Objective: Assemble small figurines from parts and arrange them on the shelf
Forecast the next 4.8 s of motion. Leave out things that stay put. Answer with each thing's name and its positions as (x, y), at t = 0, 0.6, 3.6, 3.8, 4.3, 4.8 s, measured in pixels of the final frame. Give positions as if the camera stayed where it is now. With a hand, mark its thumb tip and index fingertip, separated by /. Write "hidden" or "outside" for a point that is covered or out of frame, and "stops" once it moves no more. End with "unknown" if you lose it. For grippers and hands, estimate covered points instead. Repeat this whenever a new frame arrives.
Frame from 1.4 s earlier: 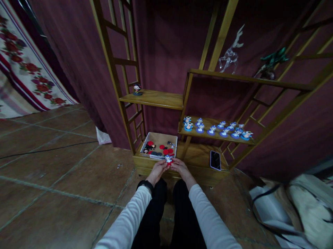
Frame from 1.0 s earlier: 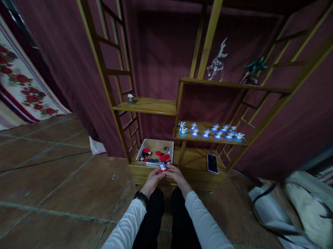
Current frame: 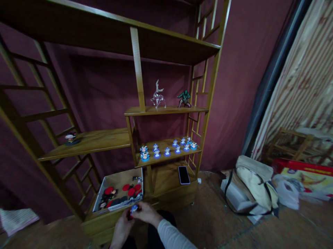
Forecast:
left hand: (133, 219)/(135, 208) (136, 216)/(137, 206) (133, 210)/(134, 205) (133, 209)/(134, 204) stops
right hand: (132, 216)/(131, 209) (133, 207)/(131, 209) stops

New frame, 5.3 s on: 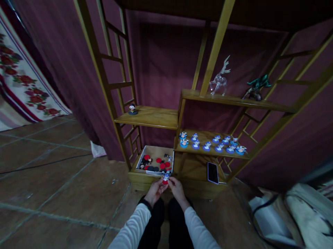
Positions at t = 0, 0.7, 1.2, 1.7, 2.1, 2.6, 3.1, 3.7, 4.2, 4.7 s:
blue and white figurine with red base: (166, 178) (166, 179) (167, 179) (167, 180) (169, 179) (170, 181) (170, 180) (198, 159) (209, 132) (205, 136)
right hand: (169, 181)/(167, 179) (169, 183)/(167, 180) (169, 184)/(167, 179) (169, 184)/(168, 178) (169, 183)/(169, 178) (170, 182)/(168, 178) (171, 182)/(170, 177) (200, 162)/(199, 155) (210, 132)/(209, 129) (206, 137)/(203, 132)

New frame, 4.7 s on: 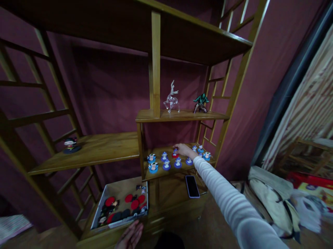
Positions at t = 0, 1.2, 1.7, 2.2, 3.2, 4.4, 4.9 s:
right hand: (176, 153)/(173, 149) (185, 151)/(183, 150) (183, 151)/(180, 147) (177, 154)/(174, 152) (165, 156)/(161, 155) (153, 233)/(147, 232) (132, 223)/(129, 224)

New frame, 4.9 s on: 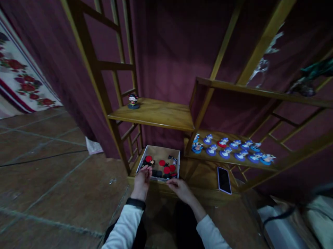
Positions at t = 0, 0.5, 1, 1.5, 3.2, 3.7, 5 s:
black-haired doll figurine: (151, 163) (151, 163) (151, 163) (151, 163) hidden (157, 161) (167, 156)
dark grey round base: hidden hidden hidden hidden (141, 152) (143, 152) (160, 158)
left hand: (149, 171)/(148, 166) (142, 155)/(139, 152) (143, 153)/(142, 150) (141, 152)/(141, 150) (140, 152)/(141, 149) (143, 152)/(143, 149) (160, 160)/(161, 155)
right hand: (168, 185)/(166, 184) (173, 166)/(171, 165) (167, 171)/(167, 168) (161, 169)/(158, 166) (150, 166)/(147, 164) (158, 161)/(157, 157) (165, 157)/(166, 153)

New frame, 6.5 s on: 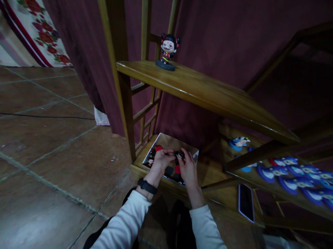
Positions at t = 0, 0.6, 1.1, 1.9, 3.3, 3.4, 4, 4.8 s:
black-haired doll figurine: (180, 155) (173, 151) (177, 152) (176, 154) (177, 154) (177, 153) (177, 157) (181, 203)
dark grey round base: (175, 154) (173, 159) (176, 158) (177, 159) (176, 161) (176, 161) (177, 178) (179, 214)
left hand: (176, 158)/(175, 152) (172, 157)/(172, 152) (175, 156)/(174, 152) (175, 157)/(172, 154) (176, 157)/(175, 155) (175, 157)/(175, 155) (176, 161)/(174, 159) (178, 219)/(177, 199)
right hand: (181, 157)/(181, 148) (179, 156)/(179, 151) (180, 154)/(180, 155) (181, 156)/(178, 155) (182, 157)/(179, 155) (181, 157)/(179, 155) (178, 161)/(176, 161) (185, 219)/(183, 197)

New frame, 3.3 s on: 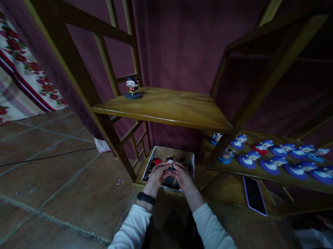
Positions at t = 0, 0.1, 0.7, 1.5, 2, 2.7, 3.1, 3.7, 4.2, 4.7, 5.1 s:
black-haired doll figurine: (170, 163) (170, 162) (171, 166) (177, 208) (179, 214) (181, 215) (181, 215) (179, 220) (175, 219) (173, 225) (172, 225)
dark grey round base: (171, 169) (170, 169) (173, 186) (177, 220) (179, 225) (181, 226) (182, 226) (179, 232) (175, 230) (175, 237) (173, 237)
left hand: (170, 165)/(169, 164) (170, 166)/(169, 164) (171, 170)/(169, 168) (176, 224)/(175, 206) (180, 231)/(178, 213) (181, 227)/(180, 214) (180, 227)/(180, 214) (181, 234)/(177, 214) (180, 242)/(177, 218) (185, 247)/(180, 226) (182, 247)/(178, 229)
right hand: (174, 164)/(173, 163) (174, 165)/(172, 163) (171, 169)/(171, 169) (182, 223)/(180, 202) (185, 229)/(183, 212) (183, 229)/(180, 216) (182, 229)/(180, 218) (184, 238)/(182, 216) (184, 243)/(181, 218) (185, 242)/(180, 219) (182, 242)/(177, 221)

